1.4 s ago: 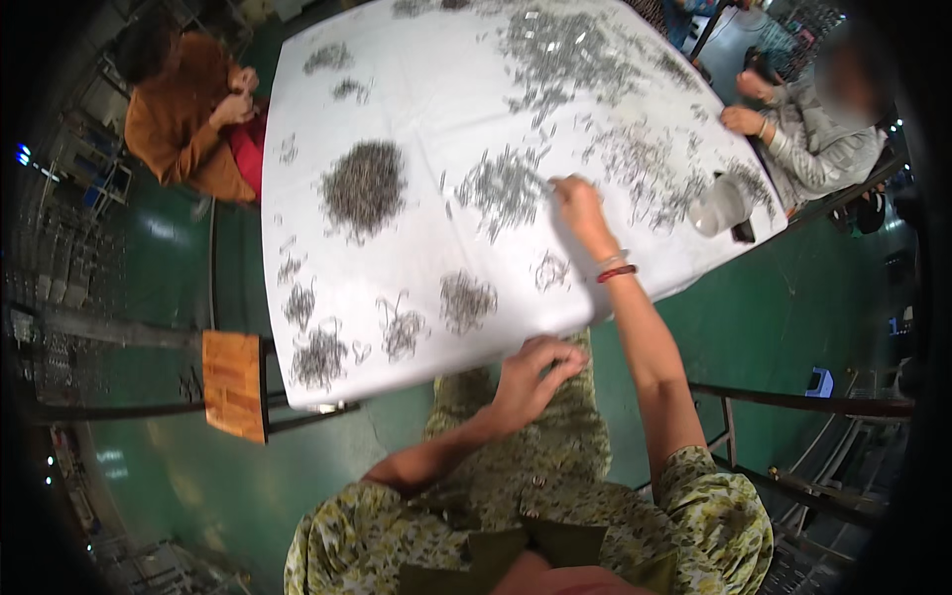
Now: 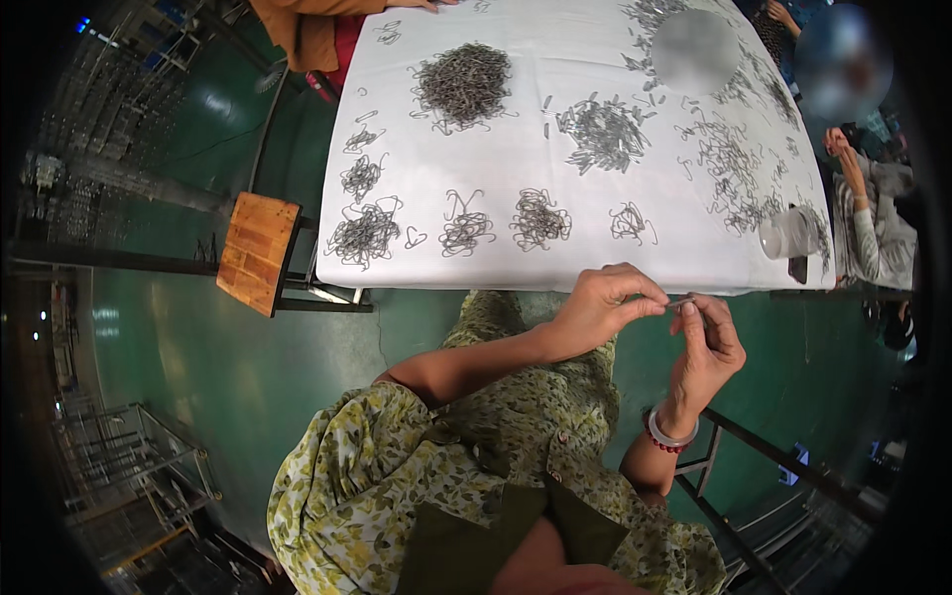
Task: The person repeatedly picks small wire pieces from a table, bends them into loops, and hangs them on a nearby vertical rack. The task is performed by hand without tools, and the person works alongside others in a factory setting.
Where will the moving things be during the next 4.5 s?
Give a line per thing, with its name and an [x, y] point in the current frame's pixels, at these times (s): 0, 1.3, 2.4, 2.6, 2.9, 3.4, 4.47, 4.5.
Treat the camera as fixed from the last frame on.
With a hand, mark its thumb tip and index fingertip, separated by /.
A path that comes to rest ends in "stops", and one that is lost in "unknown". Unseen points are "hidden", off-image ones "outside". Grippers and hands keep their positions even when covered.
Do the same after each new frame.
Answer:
linked wire hook and metal clip chain: [671, 302] [672, 300] [664, 292] [647, 290] [617, 287] [631, 290] [664, 306] [662, 302]
left hand: [656, 310]/[659, 301] [661, 287]/[667, 277] [653, 291]/[657, 282] [646, 300]/[652, 291] [629, 295]/[634, 287] [637, 296]/[641, 290] [648, 305]/[650, 295] [648, 306]/[650, 295]
right hand: [686, 306]/[692, 298] [685, 298]/[692, 284] [679, 293]/[689, 277] [659, 215]/[655, 194] [630, 176]/[624, 170] [660, 178]/[655, 169] [676, 318]/[678, 309] [674, 317]/[677, 308]

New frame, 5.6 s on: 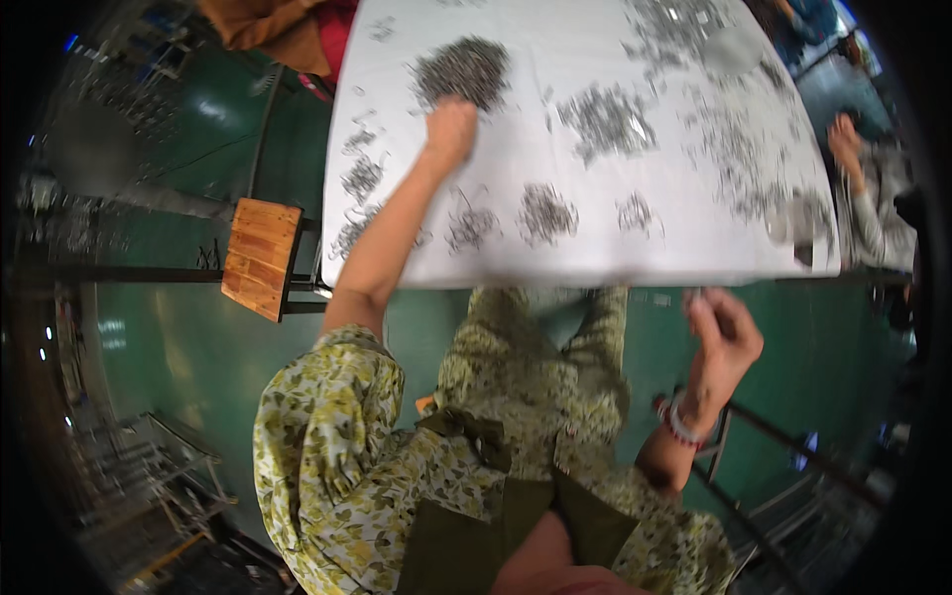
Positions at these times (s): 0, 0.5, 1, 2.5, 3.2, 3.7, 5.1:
linked wire hook and metal clip chain: [677, 299] [677, 289] [664, 284] [657, 270] [659, 291] [663, 301] [796, 453]
left hand: [464, 121]/[463, 118] [533, 138]/[534, 134] [679, 270]/[679, 259] [649, 267]/[653, 261] [506, 138]/[511, 129] [493, 152]/[493, 151] [876, 463]/[878, 459]
right hand: [695, 303]/[701, 295] [698, 283]/[708, 264] [680, 277]/[687, 258] [665, 272]/[669, 263] [682, 288]/[696, 278] [685, 299]/[693, 280] [853, 478]/[861, 479]

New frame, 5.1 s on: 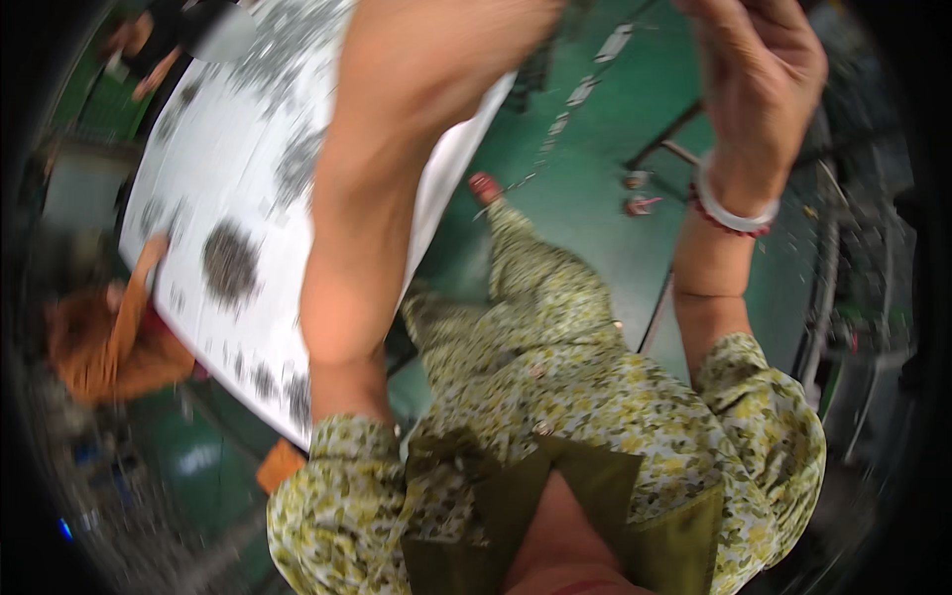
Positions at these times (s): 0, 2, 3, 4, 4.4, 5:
linked wire hook and metal clip chain: hidden hidden hidden [337, 201] [333, 209] [323, 257]
left hand: outside [451, 174]/[456, 161] [265, 293]/[265, 288] [324, 210]/[334, 210] [323, 217]/[327, 216] [321, 261]/[322, 258]

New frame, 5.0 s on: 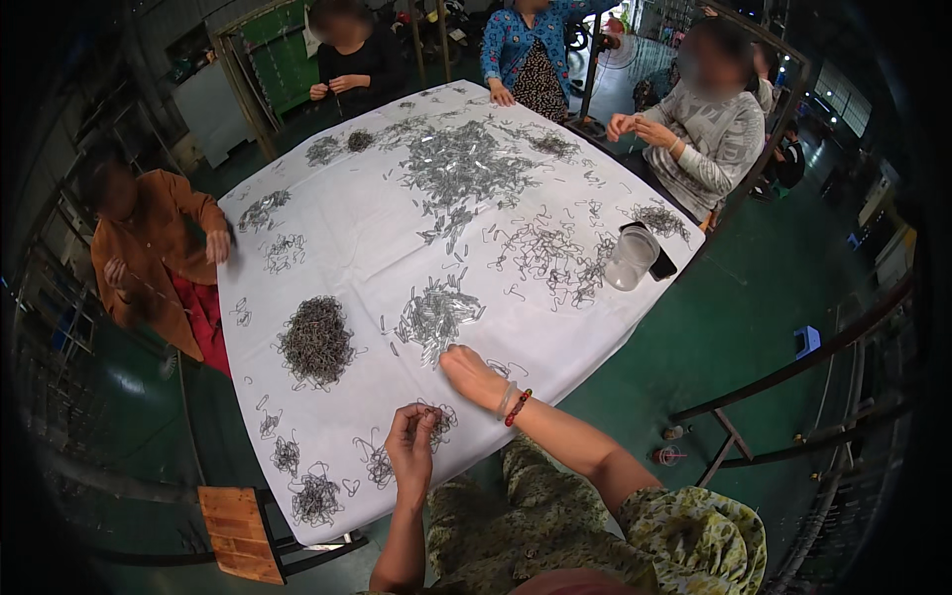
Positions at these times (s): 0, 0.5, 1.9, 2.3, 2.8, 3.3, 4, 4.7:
linked wire hook and metal clip chain: [433, 412] [472, 402] [514, 427] [522, 421] [540, 417] [481, 452] [511, 421] [530, 433]
left hand: [430, 414]/[430, 411] [467, 408]/[466, 403] [395, 385]/[397, 380] [517, 427]/[516, 421] [526, 429]/[526, 420] [491, 451]/[486, 445] [505, 430]/[502, 422] [450, 406]/[456, 395]
right hand: [453, 368]/[452, 366] [477, 401]/[473, 395] [519, 432]/[516, 416] [530, 429]/[530, 412] [545, 421]/[546, 402] [397, 329]/[389, 325] [522, 425]/[518, 416] [543, 428]/[542, 419]

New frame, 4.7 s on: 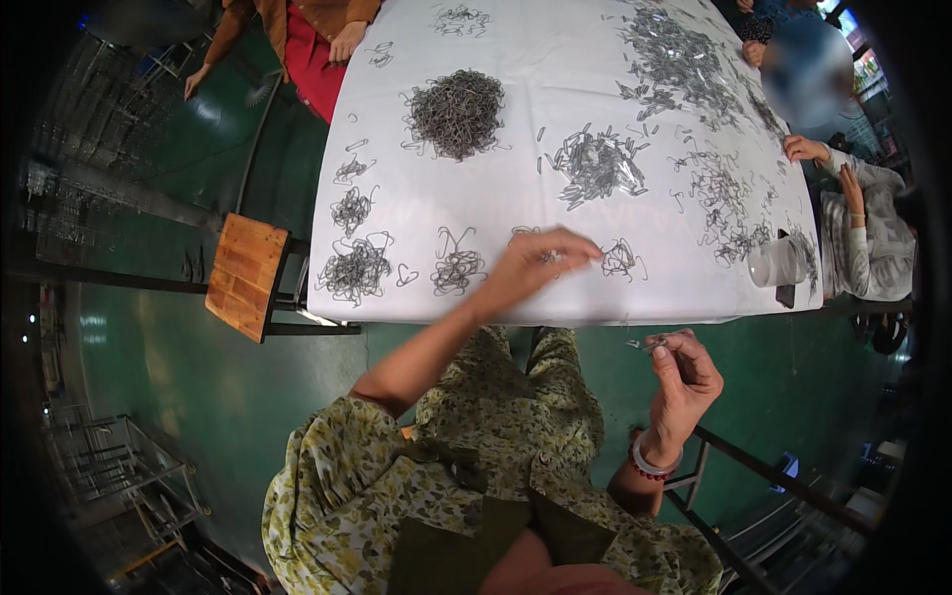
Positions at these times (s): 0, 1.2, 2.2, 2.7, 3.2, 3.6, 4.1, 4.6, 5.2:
linked wire hook and metal clip chain: [641, 344] [638, 344] [609, 351] [639, 332] [615, 350] [623, 356] [620, 354] [631, 344] [598, 346]
left hand: [585, 259]/[596, 252] [634, 349]/[637, 341] [612, 358]/[616, 347] [628, 340]/[631, 327] [544, 242]/[547, 224] [424, 139]/[417, 137] [616, 338]/[619, 330] [625, 343]/[627, 332] [604, 351]/[608, 342]
right hand: [655, 348]/[663, 339] [644, 348]/[653, 335] [645, 219]/[643, 214] [645, 336]/[652, 330] [649, 348]/[657, 345] [654, 353]/[662, 349] [641, 354]/[648, 339] [632, 351]/[643, 333] [608, 175]/[599, 166]

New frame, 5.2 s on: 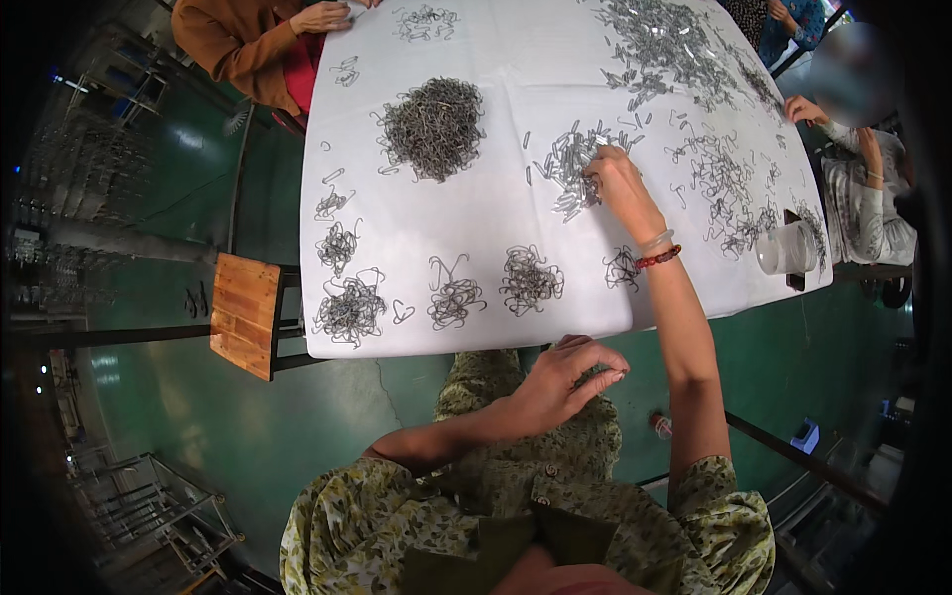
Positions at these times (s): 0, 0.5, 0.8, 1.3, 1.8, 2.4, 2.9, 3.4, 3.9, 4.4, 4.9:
linked wire hook and metal clip chain: [607, 372] [627, 384] [642, 384] [646, 389] [673, 378] [658, 374] [669, 372] [653, 378] [669, 374] [636, 373] [631, 367]
left hand: [613, 376]/[616, 367] [627, 388]/[629, 377] [637, 390]/[637, 378] [641, 395]/[643, 382] [661, 383]/[663, 369] [594, 225]/[589, 209] [561, 155]/[550, 150] [644, 303]/[643, 297] [663, 375]/[665, 364] [637, 376]/[642, 371] [636, 373]/[639, 362]
right hand: [602, 174]/[591, 165] [646, 217]/[644, 209] [684, 284]/[686, 279] [683, 288]/[683, 279] [673, 391]/[684, 382] [678, 385]/[690, 377] [683, 376]/[692, 369] [671, 374]/[683, 357] [664, 379]/[678, 361] [619, 195]/[605, 183] [659, 247]/[660, 231]

